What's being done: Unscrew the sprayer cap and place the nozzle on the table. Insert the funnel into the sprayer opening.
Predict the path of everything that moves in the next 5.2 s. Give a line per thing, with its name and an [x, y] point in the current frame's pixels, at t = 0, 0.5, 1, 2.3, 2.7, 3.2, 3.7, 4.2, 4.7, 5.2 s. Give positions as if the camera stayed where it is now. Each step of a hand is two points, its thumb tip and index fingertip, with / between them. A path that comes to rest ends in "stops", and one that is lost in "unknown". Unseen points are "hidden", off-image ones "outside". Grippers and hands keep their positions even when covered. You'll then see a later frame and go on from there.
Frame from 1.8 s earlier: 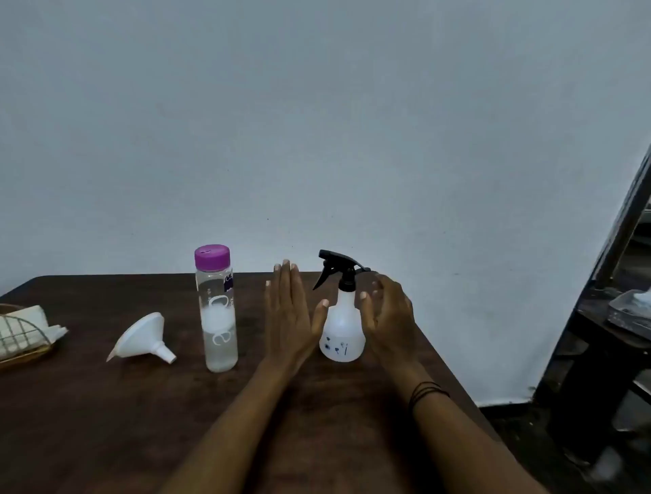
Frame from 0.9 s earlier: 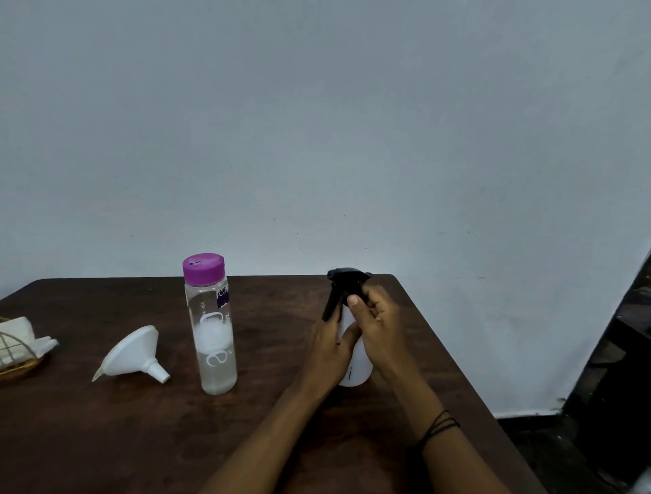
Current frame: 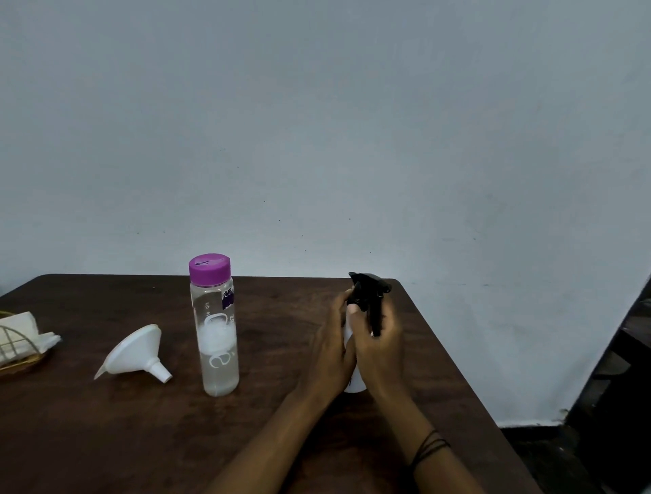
black trigger spray nozzle with tube: [368, 291] [370, 290] [371, 288] [485, 196] [407, 288] [392, 328] [396, 331] stops
left hand: [358, 324]/[350, 291] [362, 325]/[351, 288] [363, 326]/[348, 290] [367, 329]/[348, 297] [367, 329]/[349, 298] [367, 333]/[349, 301] [363, 336]/[349, 337] [340, 339]/[329, 334] [257, 344]/[262, 327] [98, 334]/[101, 325]
right hand: [351, 306]/[357, 288] [351, 300]/[358, 291] [351, 300]/[358, 287] [457, 212]/[466, 215] [396, 301]/[418, 311] [382, 333]/[403, 337] [378, 305]/[382, 308] [346, 334]/[338, 339] [289, 314]/[284, 308] [123, 368]/[117, 352]

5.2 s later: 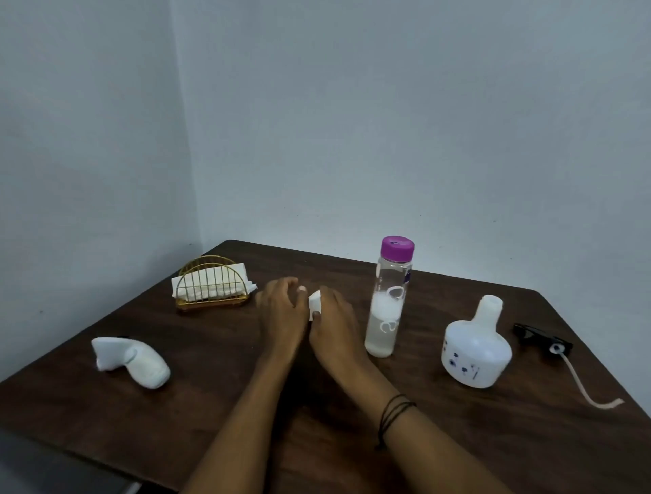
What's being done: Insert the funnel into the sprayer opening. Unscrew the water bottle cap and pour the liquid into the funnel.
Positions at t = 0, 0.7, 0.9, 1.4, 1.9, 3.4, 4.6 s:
white plastic funnel: [314, 304] [315, 285] [349, 262] [495, 253] [502, 261] [498, 275] [498, 275]
left hand: [298, 287]/[297, 281] [281, 281]/[291, 287] [307, 260]/[322, 266] [462, 249]/[468, 249] [473, 246]/[477, 248] [392, 253]/[396, 247] [404, 287]/[381, 270]
right hand: [320, 315]/[314, 302] [319, 302]/[323, 289] [356, 284]/[363, 257] [490, 277]/[520, 234] [492, 285]/[529, 244] [413, 267]/[407, 248] [367, 244]/[406, 216]

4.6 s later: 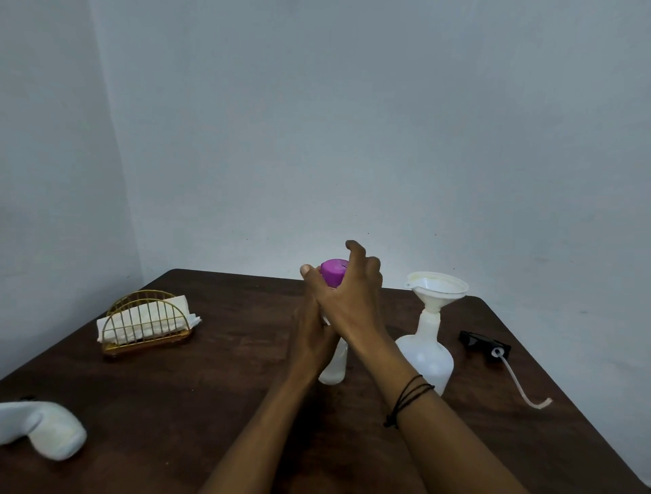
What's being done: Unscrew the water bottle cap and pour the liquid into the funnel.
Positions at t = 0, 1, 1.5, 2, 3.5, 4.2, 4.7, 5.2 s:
clear water bottle: [334, 338] [335, 335] [336, 334] [336, 336] [329, 335] [334, 324] [355, 324] [523, 318]
purple bottle cap: [335, 271] [340, 269] [339, 269] [339, 268] [293, 274] [274, 353] [274, 357] [273, 363]
left hand: [351, 309]/[331, 291] [349, 306]/[330, 276] [352, 304]/[334, 274] [348, 305]/[334, 278] [283, 272]/[288, 257] [287, 369]/[266, 353] [302, 295]/[298, 305] [403, 265]/[410, 306]
right hand: [310, 268]/[348, 237] [322, 276]/[355, 246] [322, 275]/[358, 244] [327, 273]/[358, 243] [285, 290]/[301, 255] [315, 326]/[348, 295] [337, 318]/[365, 286] [487, 313]/[507, 271]

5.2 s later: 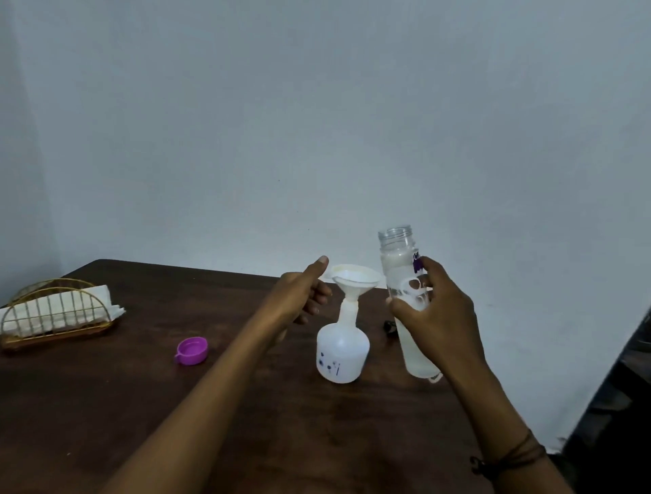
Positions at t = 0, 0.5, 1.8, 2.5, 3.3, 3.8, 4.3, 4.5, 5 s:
clear water bottle: [411, 301] [428, 301] [432, 288] [432, 288] [432, 287] [432, 283] [436, 280] [439, 279] [450, 270]
left hand: [323, 257]/[329, 294] [333, 270]/[338, 286] stops
right hand: [388, 299]/[407, 262] [412, 308]/[412, 277] [425, 301]/[411, 272] [426, 299]/[408, 263] [426, 300]/[412, 269] [428, 294]/[413, 268] [434, 286]/[417, 267] [431, 283]/[405, 253] [428, 268]/[403, 244]

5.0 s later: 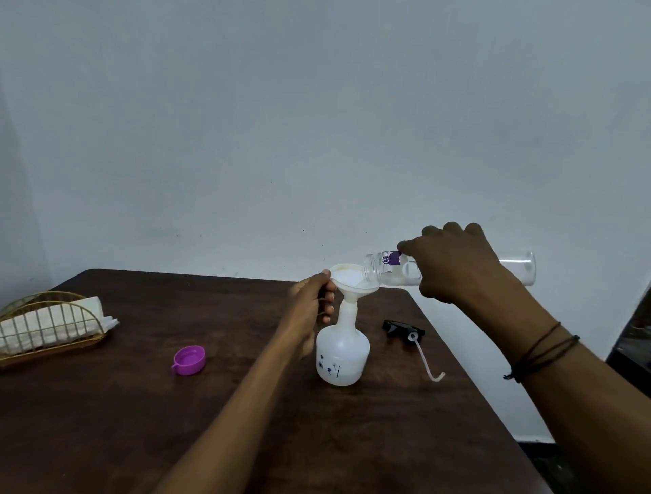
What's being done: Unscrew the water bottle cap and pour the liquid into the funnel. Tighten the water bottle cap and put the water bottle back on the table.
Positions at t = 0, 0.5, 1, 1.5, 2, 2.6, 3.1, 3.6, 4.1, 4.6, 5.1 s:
clear water bottle: [448, 269] [437, 243] [422, 237] [439, 255] [332, 300] [272, 320] [256, 338] [256, 340] stops
purple bottle cap: [189, 360] [189, 360] [189, 360] [189, 360] [205, 329] [224, 291] [258, 275] stops
left hand: [330, 273]/[333, 291] [328, 271]/[334, 293] [327, 271]/[333, 294] [318, 271]/[331, 298] [258, 305]/[241, 314] [244, 295]/[235, 274] [280, 281]/[267, 262] [263, 277]/[262, 265] [255, 269]/[246, 247] [245, 268]/[244, 256] [241, 269]/[242, 263]
right hand: [425, 267]/[399, 244] [431, 260]/[405, 245] [415, 252]/[390, 238] [437, 271]/[405, 242] [305, 315]/[336, 263] [254, 322]/[284, 288] [246, 338]/[260, 302] [242, 338]/[258, 304] [244, 341]/[256, 306] [245, 342]/[262, 305] [244, 342]/[263, 303]

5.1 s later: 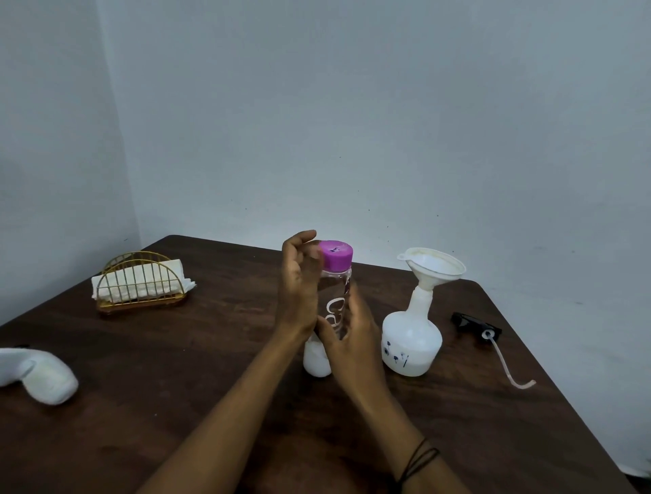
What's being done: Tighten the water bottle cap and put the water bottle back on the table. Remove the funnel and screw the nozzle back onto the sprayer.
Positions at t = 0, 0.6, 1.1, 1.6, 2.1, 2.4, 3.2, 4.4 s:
white plastic funnel: [432, 267] [432, 267] [432, 267] [432, 267] [432, 267] [436, 268] [363, 257] [331, 299]
clear water bottle: [328, 320] [325, 317] [282, 285] [273, 283] stops
purple bottle cap: [335, 255] [333, 252] [288, 232] [273, 227] stops
left hand: [318, 243]/[317, 237] [342, 256]/[329, 246] [306, 258]/[276, 224] [292, 263]/[252, 235] [331, 247]/[334, 250] [395, 243]/[401, 274] [333, 242]/[344, 249] [369, 270]/[368, 287]
right hand: [314, 317]/[334, 281] [322, 315]/[332, 279] [291, 332]/[317, 286] [312, 328]/[317, 301] [433, 273]/[442, 254] [443, 284]/[465, 262] [429, 276]/[454, 253] [466, 321]/[481, 310]

